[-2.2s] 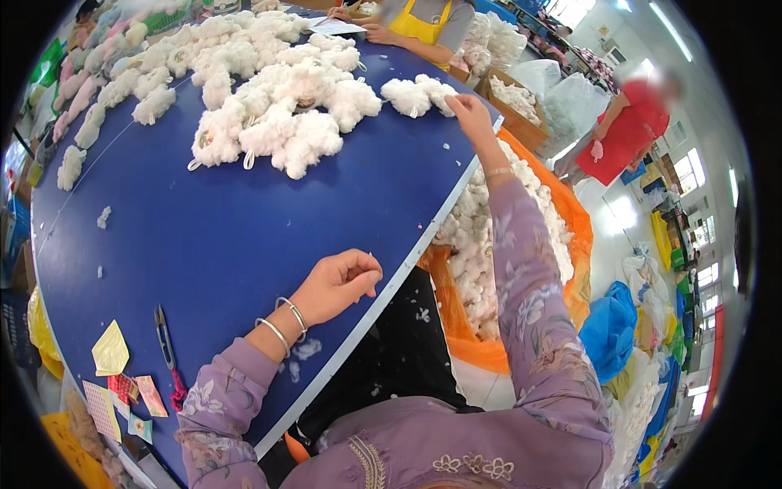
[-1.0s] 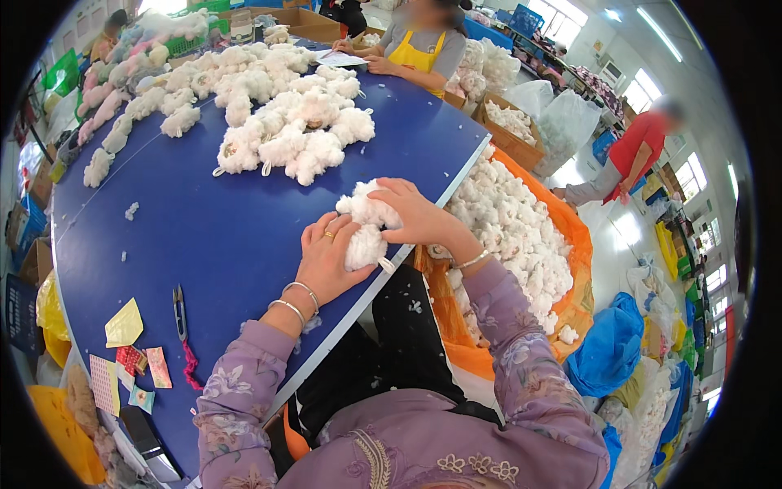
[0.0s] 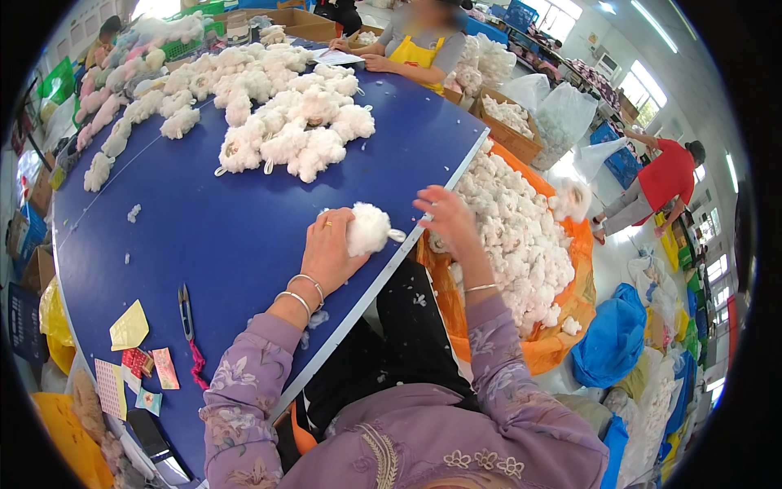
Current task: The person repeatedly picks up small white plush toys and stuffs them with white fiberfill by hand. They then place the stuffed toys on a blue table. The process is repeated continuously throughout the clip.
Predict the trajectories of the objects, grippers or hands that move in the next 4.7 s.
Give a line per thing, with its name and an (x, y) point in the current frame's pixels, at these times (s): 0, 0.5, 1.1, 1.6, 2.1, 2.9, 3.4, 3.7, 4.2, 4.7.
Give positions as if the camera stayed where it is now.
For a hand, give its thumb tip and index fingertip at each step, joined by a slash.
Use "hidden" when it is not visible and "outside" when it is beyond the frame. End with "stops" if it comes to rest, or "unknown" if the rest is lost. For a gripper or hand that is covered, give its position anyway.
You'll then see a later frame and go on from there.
white plush toy: (315, 153) (315, 153) (315, 153) (314, 152) (335, 189) (352, 212) (359, 222) (494, 121) hidden hidden
white plush toy: (352, 122) (352, 122) (352, 122) (352, 122) (352, 122) (352, 122) (352, 122) (352, 122) (344, 131) (350, 158)
left hand: (363, 252)/(352, 217) (361, 232)/(351, 217) (368, 242)/(358, 228) (362, 237)/(355, 243) (345, 228)/(321, 194) (357, 236)/(356, 225) (363, 239)/(358, 234) (362, 232)/(360, 231) (356, 232)/(357, 237) (339, 219)/(333, 205)
right hand: (438, 204)/(433, 185) (366, 225)/(369, 199) (394, 207)/(385, 193) (332, 159)/(328, 132) (355, 192)/(348, 171) (354, 210)/(351, 192) (361, 213)/(355, 210) (482, 150)/(438, 127) (352, 146)/(348, 122) (361, 182)/(349, 150)

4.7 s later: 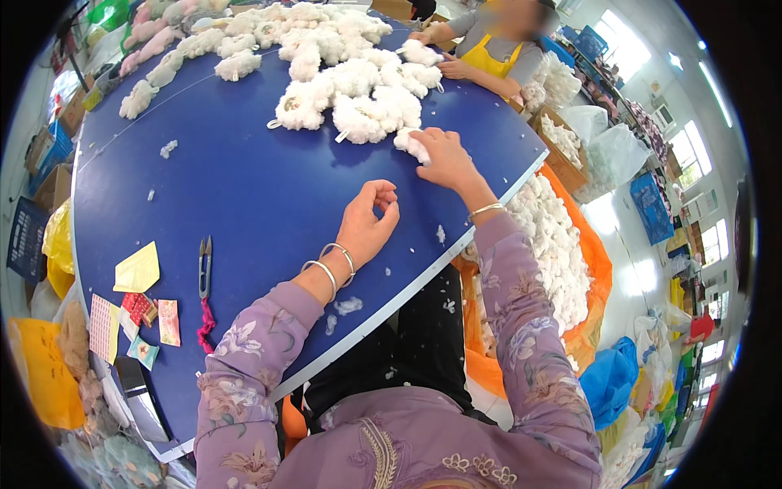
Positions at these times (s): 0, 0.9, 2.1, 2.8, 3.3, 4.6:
white plush toy: (415, 144) (399, 199) hidden hidden hidden hidden
white plush toy: (360, 120) (360, 120) (360, 119) (343, 121) (329, 153) (358, 183)
left hand: (395, 205)/(392, 189) (417, 224)/(416, 222) (418, 224)/(404, 232) (335, 155)/(311, 136) (320, 148)/(304, 124) (365, 97)/(365, 80)
right hand: (420, 171)/(416, 135) (410, 196)/(405, 173) (362, 142)/(371, 113) (351, 149)/(358, 136) (350, 161)/(351, 155) (391, 128)/(387, 130)

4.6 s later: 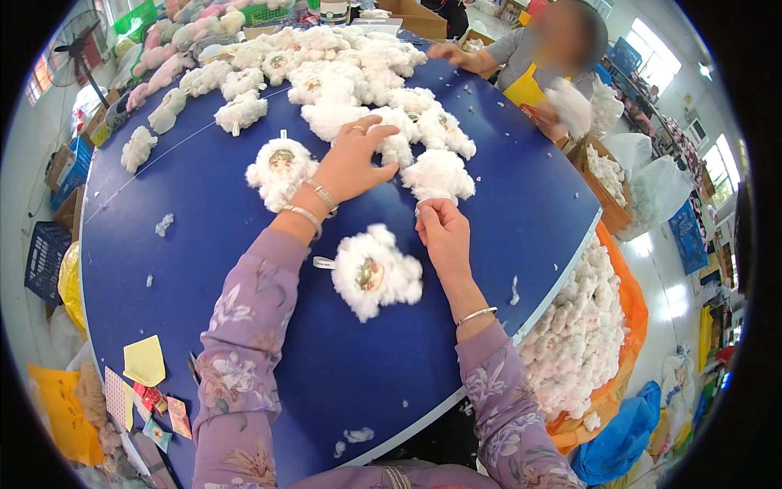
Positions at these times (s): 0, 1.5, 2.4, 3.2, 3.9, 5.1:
white plush toy: (375, 271) (375, 271) (380, 224) hidden hidden hidden
white plush toy: (281, 171) (281, 171) (281, 171) (281, 171) (281, 171) (388, 225)
white plush toy: (437, 177) (437, 177) (437, 177) (434, 171) (377, 223) hidden
left hand: (389, 166)/(389, 140) (330, 190)/(337, 192) (372, 206)/(374, 202) (362, 195)/(373, 192) (373, 199)/(375, 195) (379, 207)/(367, 183)
right hand: (422, 207)/(417, 209) (448, 263)/(431, 212) (369, 276)/(371, 277) (433, 197)/(455, 170) (373, 261)/(372, 256) (402, 221)/(391, 209)

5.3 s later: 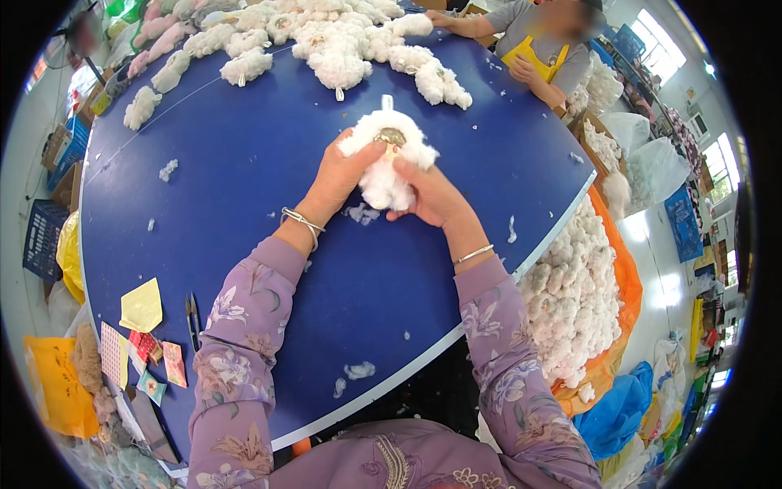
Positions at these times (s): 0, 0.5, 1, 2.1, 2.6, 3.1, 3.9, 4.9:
white plush toy: (389, 155) (387, 135) hidden hidden hidden hidden hidden hidden
white plush toy: (340, 66) (340, 66) (340, 66) (385, 143) hidden hidden hidden hidden
left hand: (378, 143)/(377, 130) (356, 125)/(366, 133) (358, 100)/(331, 72) (376, 114)/(388, 133) (361, 105)/(382, 127) (430, 252)/(438, 265) (277, 420)/(252, 388) (210, 205)/(203, 178)
right hand: (391, 161)/(379, 165) (383, 175)/(381, 179) (389, 158)/(389, 161) (386, 179)/(388, 187) (410, 155)/(410, 156) (420, 145)/(416, 150) (361, 141)/(363, 142) (316, 114)/(314, 92)

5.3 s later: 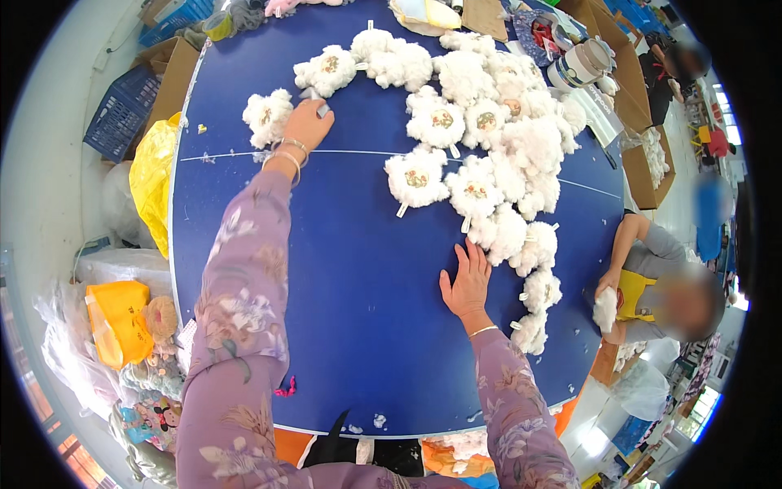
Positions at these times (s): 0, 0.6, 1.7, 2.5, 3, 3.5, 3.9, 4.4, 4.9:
white paper slip: (314, 100) (442, 240) (597, 335) (624, 261) stops
white paper tag: hidden hidden hidden (459, 113) (459, 113) (459, 113) (459, 113) (470, 127) (490, 151)
white plush toy: (403, 65) (403, 65) (403, 65) (403, 65) (403, 65) (403, 65) (421, 87) (449, 215) (449, 215)
white plush toy: (485, 122) (485, 122) (485, 122) (497, 184) (495, 291) stops
white plush toy: hidden hidden (533, 112) (533, 112) (533, 112) (542, 229) (531, 232) stops
white plush toy: (463, 76) (463, 76) (463, 76) (491, 139) (505, 247) (505, 247) hidden hidden hidden
left hand: (332, 114)/(329, 100) (420, 246)/(433, 206) (586, 329)/(598, 312) (501, 153)/(503, 131) (529, 89)/(517, 55) (527, 239)/(534, 214) (414, 96)/(403, 71) (452, 140)/(442, 129) (473, 153)/(473, 150)
right hand: (444, 272)/(459, 246) (444, 270)/(459, 244) (435, 274)/(451, 248) (432, 280)/(445, 260) (438, 273)/(442, 252) (438, 276)/(448, 251) (442, 279)/(453, 250) (445, 287)/(455, 255) (438, 287)/(447, 258)

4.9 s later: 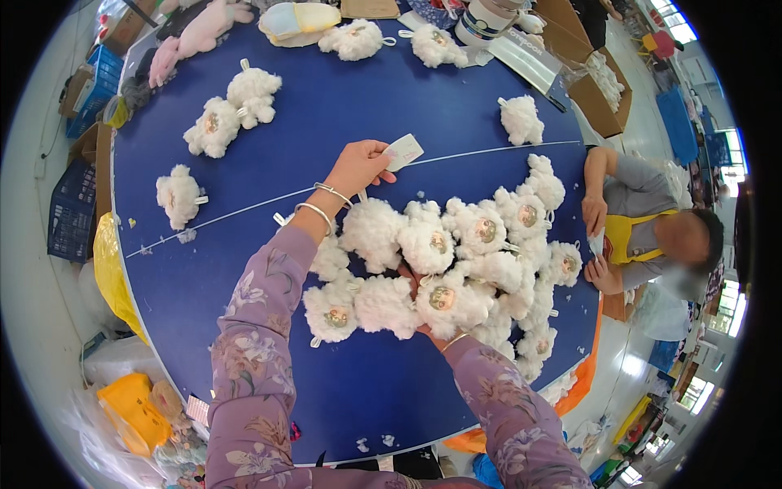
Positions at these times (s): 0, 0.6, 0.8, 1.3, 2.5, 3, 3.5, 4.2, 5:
white paper tag: (402, 152) (552, 100) hidden hidden hidden hidden hidden hidden hidden
white plush toy: (328, 257) (328, 257) (328, 257) (328, 257) (328, 257) (328, 257) (328, 257) (328, 257) (338, 286)
white plush toy: (332, 312) (332, 312) (332, 312) (332, 312) (332, 312) (332, 312) (332, 312) (332, 312) (308, 342)
white plush toy: (178, 196) (178, 196) (178, 196) (178, 196) (178, 196) (178, 196) (281, 164) hidden hidden
white plush toy: (213, 127) (213, 127) (213, 127) (213, 127) (213, 127) (284, 174) (339, 160) (407, 272) (405, 278)
white plush toy: (253, 94) (253, 94) (253, 94) (253, 94) (258, 97) (408, 197) (408, 197) hidden hidden
left hand: (387, 159)/(389, 152) (530, 128)/(512, 138) (484, 170)/(468, 176) (354, 46)/(335, 21) (273, 71)/(250, 51) (283, 151)/(276, 126) (314, 113)/(320, 110) (420, 281)/(420, 250) (382, 224)/(380, 202)
right hand: (401, 302)/(401, 270) (399, 296)/(401, 263) (399, 297)/(402, 265) (409, 306)/(411, 275) (398, 300)/(405, 270) (409, 291)/(412, 268) (408, 292)/(413, 276) (421, 312)/(419, 297) (458, 395)/(461, 396)

